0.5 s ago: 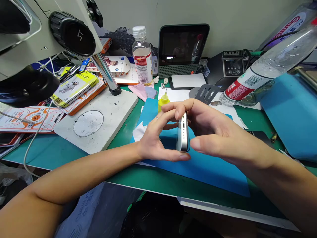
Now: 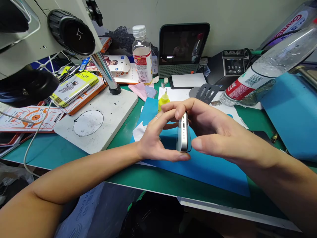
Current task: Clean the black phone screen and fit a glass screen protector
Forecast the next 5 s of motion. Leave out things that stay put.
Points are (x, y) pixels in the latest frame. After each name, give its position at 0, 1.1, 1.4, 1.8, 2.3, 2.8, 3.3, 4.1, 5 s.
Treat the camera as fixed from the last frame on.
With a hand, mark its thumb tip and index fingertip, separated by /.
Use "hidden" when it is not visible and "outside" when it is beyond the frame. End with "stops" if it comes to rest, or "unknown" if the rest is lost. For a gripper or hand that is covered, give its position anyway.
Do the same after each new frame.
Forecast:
black-screen smartphone with silver frame: (183, 132) (181, 132) (181, 132) (180, 131) (180, 130) (176, 128) (177, 125) (179, 131) (178, 154)
clear glass screen protector: (190, 135) (190, 134) (190, 134) (188, 133) (187, 131) (184, 132) (185, 131) (193, 136) (210, 125)
left hand: (186, 161)/(186, 111) (187, 162)/(182, 115) (185, 160)/(182, 113) (188, 159)/(183, 112) (189, 159)/(183, 112) (189, 155)/(181, 111) (189, 150)/(181, 111) (192, 159)/(183, 116) (169, 169)/(168, 132)
right hand: (185, 144)/(178, 120) (187, 145)/(175, 119) (187, 143)/(171, 118) (188, 138)/(169, 106) (191, 146)/(184, 112) (190, 145)/(179, 112) (184, 144)/(178, 112) (194, 148)/(186, 116) (229, 136)/(221, 112)

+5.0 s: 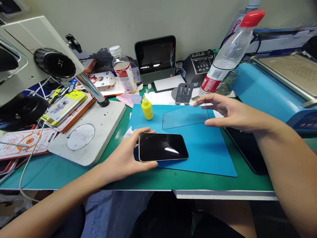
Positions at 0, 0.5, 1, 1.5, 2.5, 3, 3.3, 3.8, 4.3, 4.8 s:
black-screen smartphone with silver frame: (163, 147) (171, 145) stops
clear glass screen protector: (186, 116) (178, 118) (177, 121) (172, 121) stops
small yellow squeeze bottle: (147, 109) (147, 109) (147, 109) (147, 109) (185, 128) (186, 134) stops
left hand: (157, 162)/(153, 129) (162, 160)/(159, 136) (162, 160)/(159, 133) (161, 153)/(155, 135) (160, 155)/(154, 134) (165, 159)/(157, 131) (165, 159)/(155, 132) stops
right hand: (202, 123)/(193, 103) (199, 132)/(189, 111) (200, 133)/(187, 110) (158, 119)/(156, 103) (187, 137)/(178, 119) (187, 142)/(177, 129) (188, 143)/(177, 130) (187, 143)/(176, 133) stops

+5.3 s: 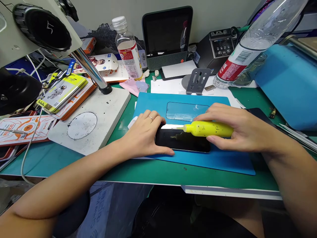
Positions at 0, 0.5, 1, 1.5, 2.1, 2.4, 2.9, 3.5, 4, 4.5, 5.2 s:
small yellow squeeze bottle: (208, 129) (204, 133) (205, 131) (222, 126) (228, 139) (239, 134) (240, 132) (169, 83) (156, 93) stops
white cleaning wipe: (133, 122) (133, 122) (133, 122) (133, 122) (133, 122) (133, 122) (133, 122) (133, 122) (143, 128) (141, 120) (165, 121)
left hand: (175, 154)/(164, 126) (175, 154)/(164, 126) (175, 155)/(165, 126) (175, 155)/(165, 126) (175, 155)/(164, 127) (175, 155)/(165, 127) (176, 155)/(165, 127) (163, 140)/(158, 136) (129, 131)/(128, 136) (125, 117)/(126, 113) (160, 123)/(163, 105)
right hand: (206, 136)/(193, 123) (203, 139)/(190, 127) (203, 139)/(191, 126) (221, 132)/(209, 120) (225, 147)/(213, 131) (234, 138)/(225, 125) (235, 137)/(226, 122) (167, 95)/(170, 80) (159, 103)/(167, 92) (148, 117)/(150, 120) (171, 126)/(165, 105)

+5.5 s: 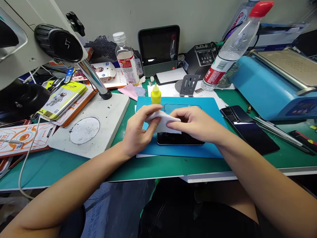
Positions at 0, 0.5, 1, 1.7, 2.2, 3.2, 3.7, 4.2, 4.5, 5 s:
black-screen smartphone with silver frame: (180, 138) (180, 138) (179, 134) (178, 135) (178, 134) (179, 135) (173, 135) (168, 134) (182, 135) (182, 135)
white cleaning wipe: (165, 122) (170, 125) (204, 121) (191, 141) (194, 138) (195, 142) (189, 134) (183, 129) (170, 133) (165, 139)
left hand: (158, 118)/(162, 108) (159, 122)/(165, 107) (167, 138)/(169, 117) (172, 146)/(173, 125) (172, 146)/(171, 125) (172, 144)/(171, 120) (170, 145)/(171, 114) (164, 138)/(165, 105) (150, 126)/(156, 112) (149, 124)/(153, 116)
right hand: (167, 125)/(169, 127) (167, 122)/(166, 124) (206, 126)/(196, 120) (185, 167)/(190, 136) (180, 164)/(185, 132) (178, 166)/(185, 134) (170, 162)/(179, 131) (163, 156)/(173, 127) (152, 165)/(161, 132) (145, 170)/(154, 136)

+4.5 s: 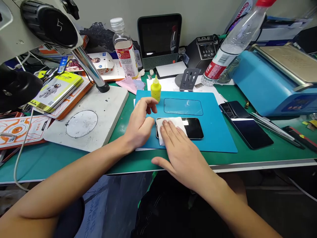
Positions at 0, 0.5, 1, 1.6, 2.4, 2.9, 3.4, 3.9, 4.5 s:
black-screen smartphone with silver frame: (191, 129) (191, 129) (191, 129) (199, 130) (181, 130) (180, 129) (186, 128) stops
white cleaning wipe: (170, 128) (164, 133) (165, 126) (179, 125) (202, 135) (197, 127) (165, 130) (166, 128) (188, 131)
left hand: (151, 120)/(157, 106) (149, 118)/(154, 110) (151, 117)/(156, 112) (155, 121)/(162, 113) (176, 137)/(171, 121) (176, 133)/(172, 121) (161, 117)/(169, 116) (153, 111)/(164, 111) (155, 111)/(165, 110)
right hand: (152, 159)/(161, 126) (144, 164)/(154, 130) (141, 156)/(155, 123) (152, 148)/(169, 118) (187, 153)/(194, 128) (180, 151)/(191, 124) (141, 182)/(152, 130) (148, 165)/(157, 126) (165, 163)/(174, 129)

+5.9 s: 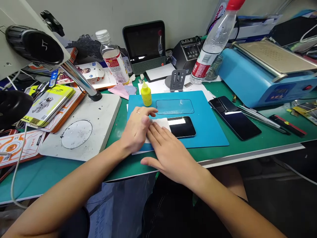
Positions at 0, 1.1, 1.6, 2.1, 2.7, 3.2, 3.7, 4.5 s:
white cleaning wipe: (159, 126) (162, 129) (159, 123) (180, 117) (185, 127) (158, 132) (158, 124) (164, 132)
left hand: (147, 116)/(159, 113) (147, 115)/(158, 112) (145, 114)/(157, 112) (147, 114)/(159, 112) (148, 112)/(158, 112) (140, 108)/(155, 110) (141, 108)/(156, 111) (145, 111)/(157, 112)
right hand: (141, 157)/(148, 126) (149, 160)/(153, 129) (135, 156)/(144, 124) (155, 138)/(170, 115) (169, 154)/(174, 124) (142, 176)/(147, 136) (136, 157)/(147, 125) (162, 157)/(159, 134)

